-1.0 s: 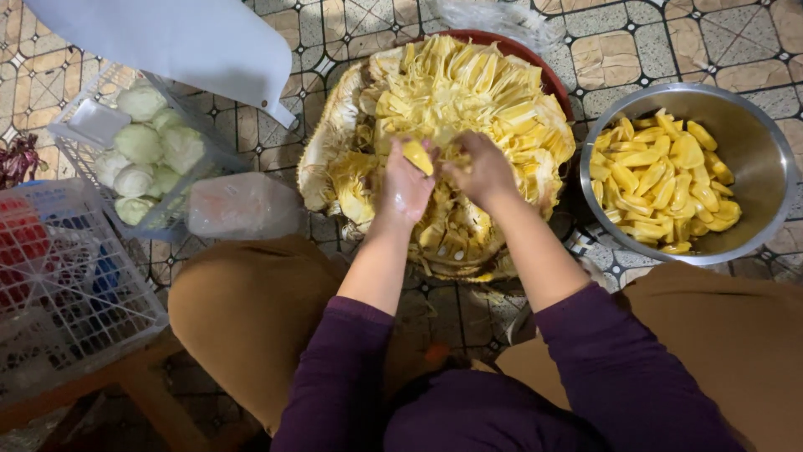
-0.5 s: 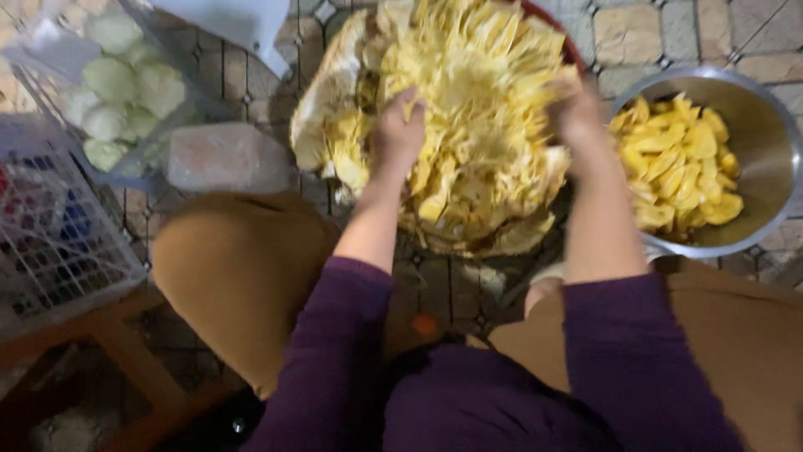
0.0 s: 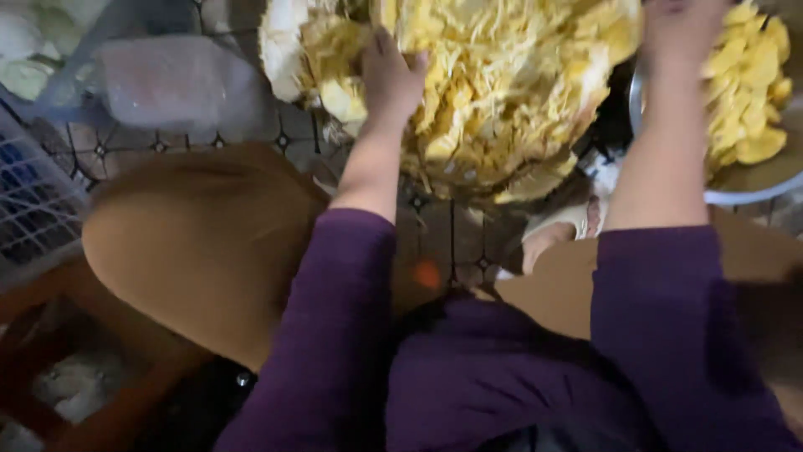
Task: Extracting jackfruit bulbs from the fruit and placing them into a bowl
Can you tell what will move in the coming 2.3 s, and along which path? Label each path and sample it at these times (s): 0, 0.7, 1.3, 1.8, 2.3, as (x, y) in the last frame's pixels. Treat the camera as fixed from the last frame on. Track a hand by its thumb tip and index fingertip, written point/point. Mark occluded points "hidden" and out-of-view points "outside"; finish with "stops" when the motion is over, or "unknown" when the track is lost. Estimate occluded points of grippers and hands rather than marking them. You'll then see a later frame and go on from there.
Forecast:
large opened jackfruit: (464, 69) (453, 55) (452, 54) (448, 50) (447, 48)
left hand: (414, 46)/(384, 23) (380, 52)/(370, 35) (398, 53)/(373, 39) (406, 63)/(374, 18) (393, 63)/(384, 3)

